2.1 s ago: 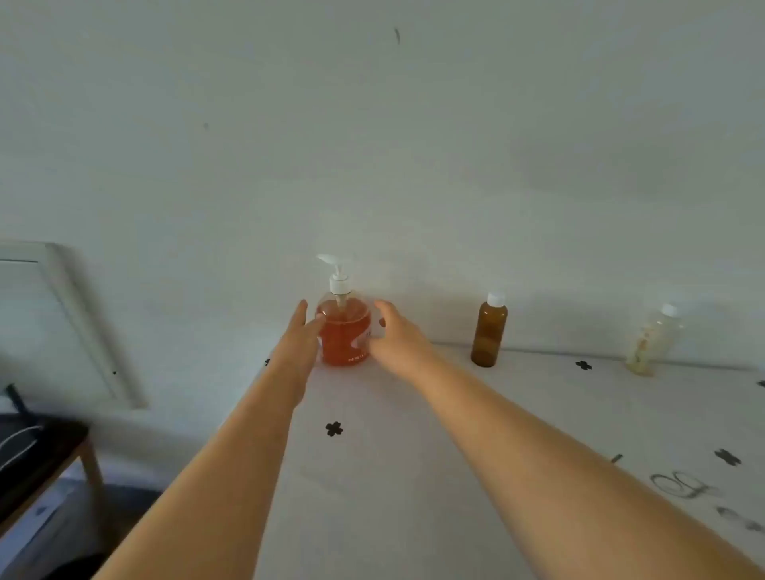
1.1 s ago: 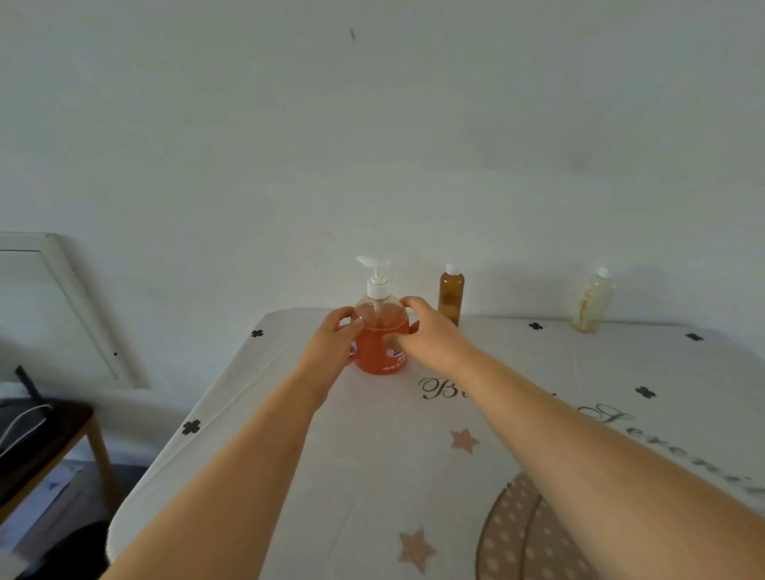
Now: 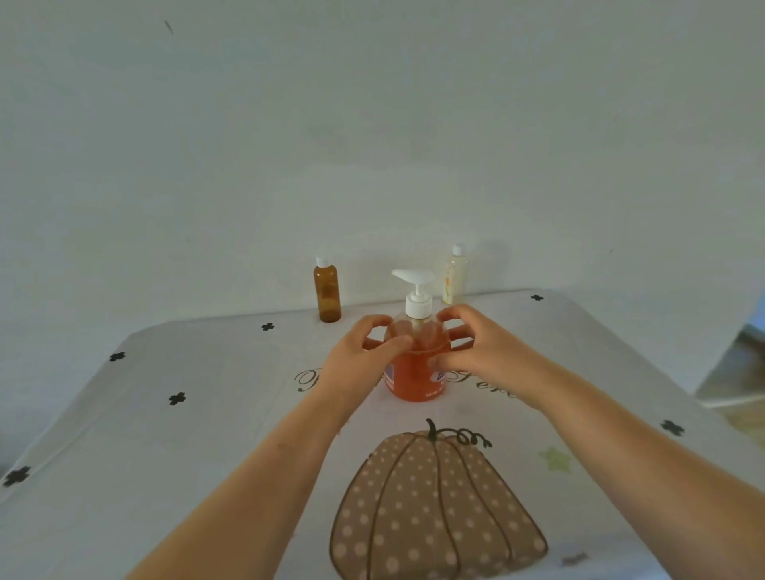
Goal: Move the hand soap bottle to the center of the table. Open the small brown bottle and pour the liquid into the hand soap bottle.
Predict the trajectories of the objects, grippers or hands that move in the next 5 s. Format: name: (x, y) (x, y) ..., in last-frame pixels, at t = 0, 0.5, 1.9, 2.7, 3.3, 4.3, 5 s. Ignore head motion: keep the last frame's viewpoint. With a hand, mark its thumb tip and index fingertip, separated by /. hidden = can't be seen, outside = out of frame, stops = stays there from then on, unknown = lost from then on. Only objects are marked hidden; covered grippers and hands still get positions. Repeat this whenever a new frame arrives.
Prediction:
small brown bottle: (326, 293) (326, 293) (326, 293) (313, 294) (338, 336) (366, 357) (368, 352)
small white screw cap: (323, 261) (323, 261) (323, 261) (308, 256) (356, 306) (397, 344) (401, 338)
left hand: (408, 331)/(396, 318) (415, 332)/(401, 316) (316, 278)/(313, 265) (313, 280)/(305, 263) (356, 340)/(338, 312) (385, 374)/(382, 343) (388, 366)/(387, 336)
right hand: (426, 366)/(430, 319) (440, 344)/(444, 291) (340, 290)/(343, 270) (327, 294)/(322, 271) (387, 288)/(384, 327) (391, 342)/(392, 334) (394, 338)/(398, 334)

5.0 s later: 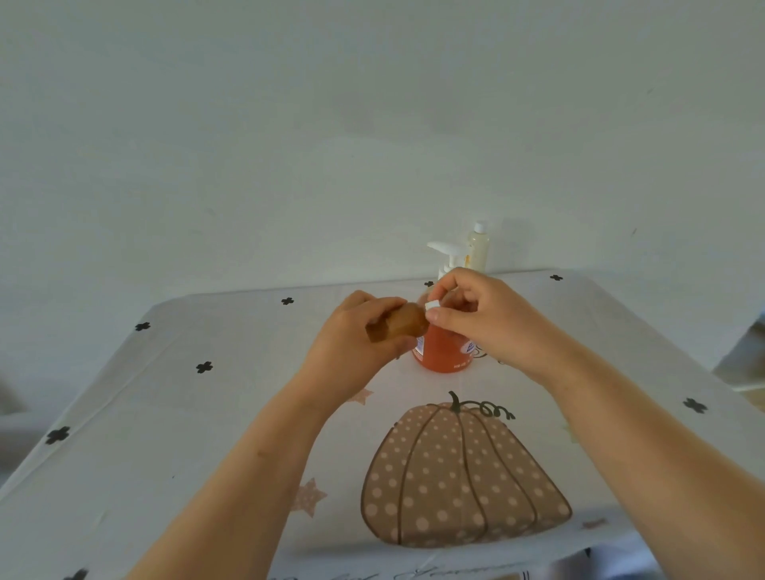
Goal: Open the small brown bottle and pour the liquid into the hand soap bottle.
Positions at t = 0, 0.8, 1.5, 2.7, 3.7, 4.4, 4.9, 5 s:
small brown bottle: (396, 324) (377, 322) (382, 299) (391, 281) (384, 281) (383, 275) stops
small white screw cap: (433, 310) (499, 300) (503, 344) stops
left hand: (417, 338)/(417, 308) (388, 298)/(394, 303) (386, 287)/(384, 276) (394, 304)/(391, 271) (384, 302)/(378, 275) (380, 285)/(369, 269) stops
right hand: (425, 310)/(428, 306) (497, 301)/(493, 292) (494, 276)/(488, 263) (445, 224)/(435, 232) (434, 247)/(434, 250) (415, 214)/(432, 252) (425, 221)/(435, 250) (423, 218)/(437, 247)

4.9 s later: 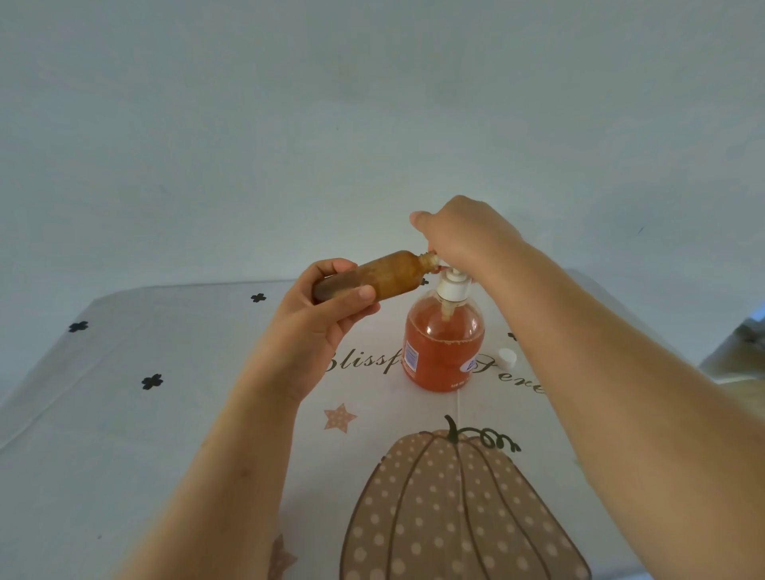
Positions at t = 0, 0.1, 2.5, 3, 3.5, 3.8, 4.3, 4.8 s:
right hand: (423, 213)/(434, 249) (421, 210)/(436, 245) (432, 234)/(437, 261) (428, 235)/(426, 253) (427, 232)/(424, 259) (420, 218)/(428, 269) (420, 247)/(419, 269) (430, 238)/(427, 265)

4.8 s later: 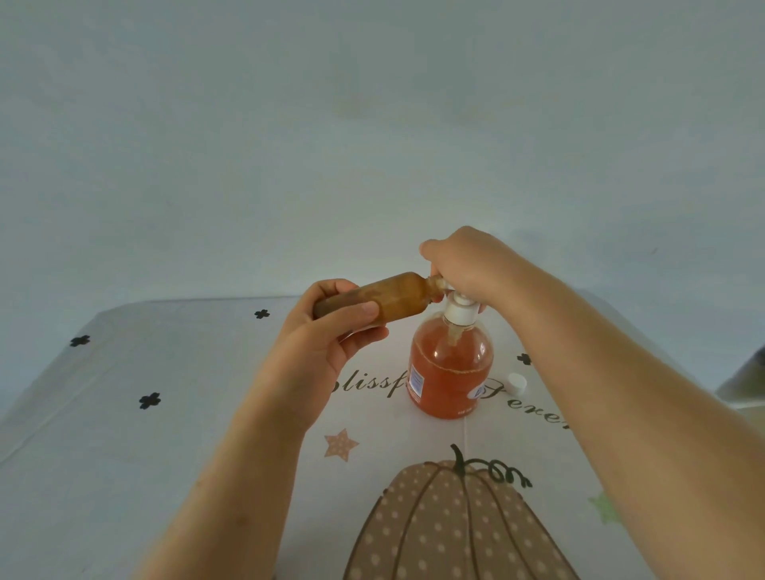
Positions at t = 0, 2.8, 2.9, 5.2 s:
right hand: (438, 258)/(435, 285) (431, 240)/(440, 278) (433, 244)/(442, 281) (433, 253)/(440, 280)

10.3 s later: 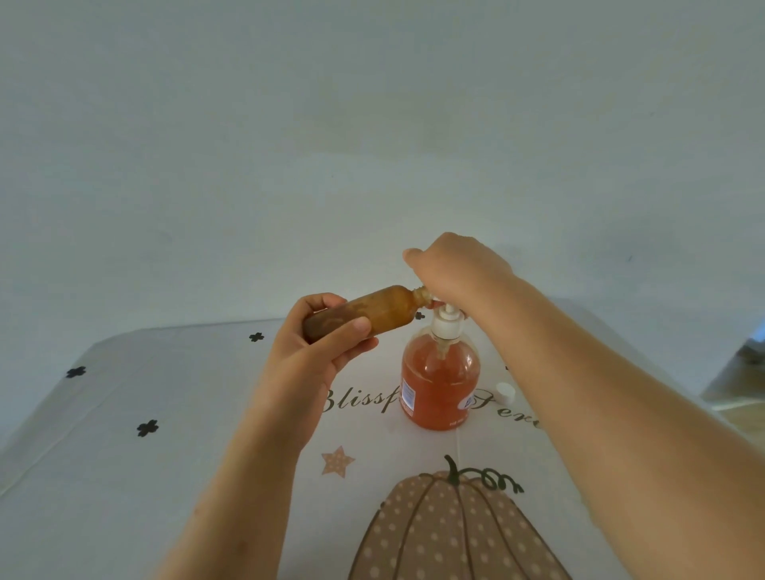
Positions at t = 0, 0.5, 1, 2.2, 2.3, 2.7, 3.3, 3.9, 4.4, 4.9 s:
right hand: (418, 251)/(432, 284) (404, 266)/(426, 295) (412, 260)/(428, 295) (428, 267)/(429, 289) (422, 261)/(430, 290) (415, 247)/(433, 288) (422, 267)/(408, 257) (410, 231)/(432, 277) (416, 248)/(426, 283) (416, 259)/(422, 291)

